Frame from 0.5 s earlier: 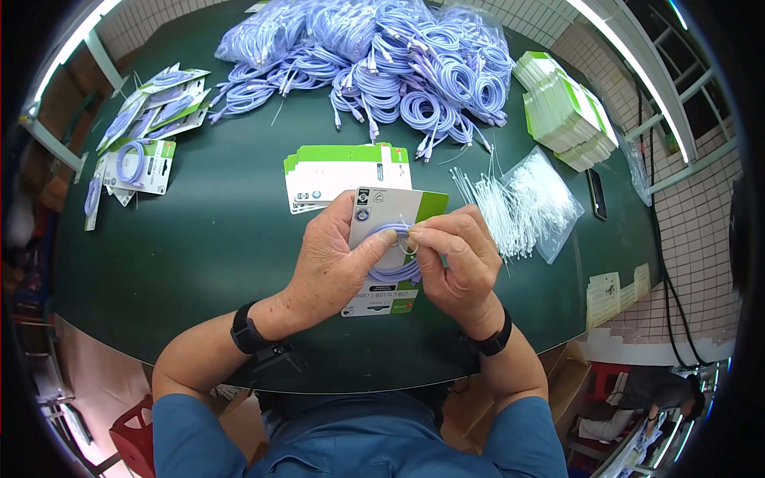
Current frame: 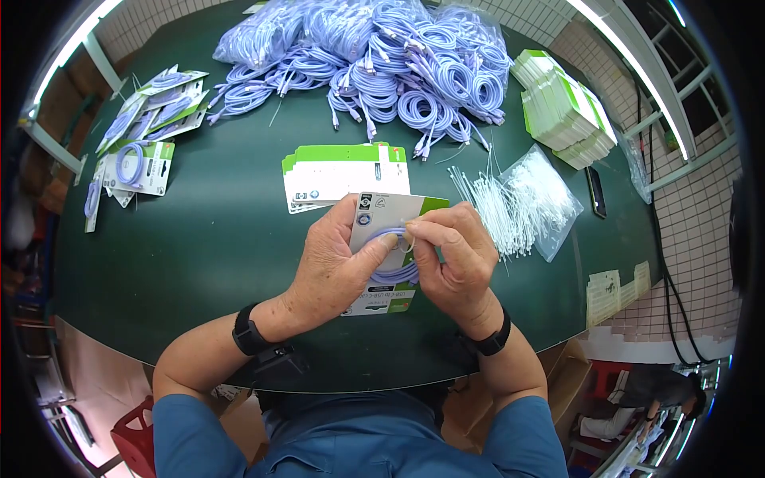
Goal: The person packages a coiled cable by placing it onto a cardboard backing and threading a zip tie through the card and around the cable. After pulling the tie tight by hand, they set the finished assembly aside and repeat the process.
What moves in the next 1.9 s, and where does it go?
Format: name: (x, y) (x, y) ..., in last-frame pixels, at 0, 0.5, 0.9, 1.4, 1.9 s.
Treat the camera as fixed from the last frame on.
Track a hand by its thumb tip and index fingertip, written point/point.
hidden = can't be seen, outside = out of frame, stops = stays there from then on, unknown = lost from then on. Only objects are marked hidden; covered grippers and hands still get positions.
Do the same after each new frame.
green and white backing card: (392, 252) (392, 251) (412, 276) (412, 280) (397, 279)
coiled lavender cable: (392, 256) (394, 257) (410, 287) (410, 287) (397, 286)
white zip tie: (406, 239) (402, 240) (422, 270) (415, 251) (402, 246)
left hand: (393, 237)/(392, 207) (394, 239)/(391, 205) (408, 281)/(409, 242) (410, 274)/(409, 239) (408, 274)/(393, 242)
right hand: (414, 229)/(415, 225) (445, 218)/(450, 192) (424, 237)/(414, 240) (416, 226)/(427, 225) (412, 212)/(430, 215)

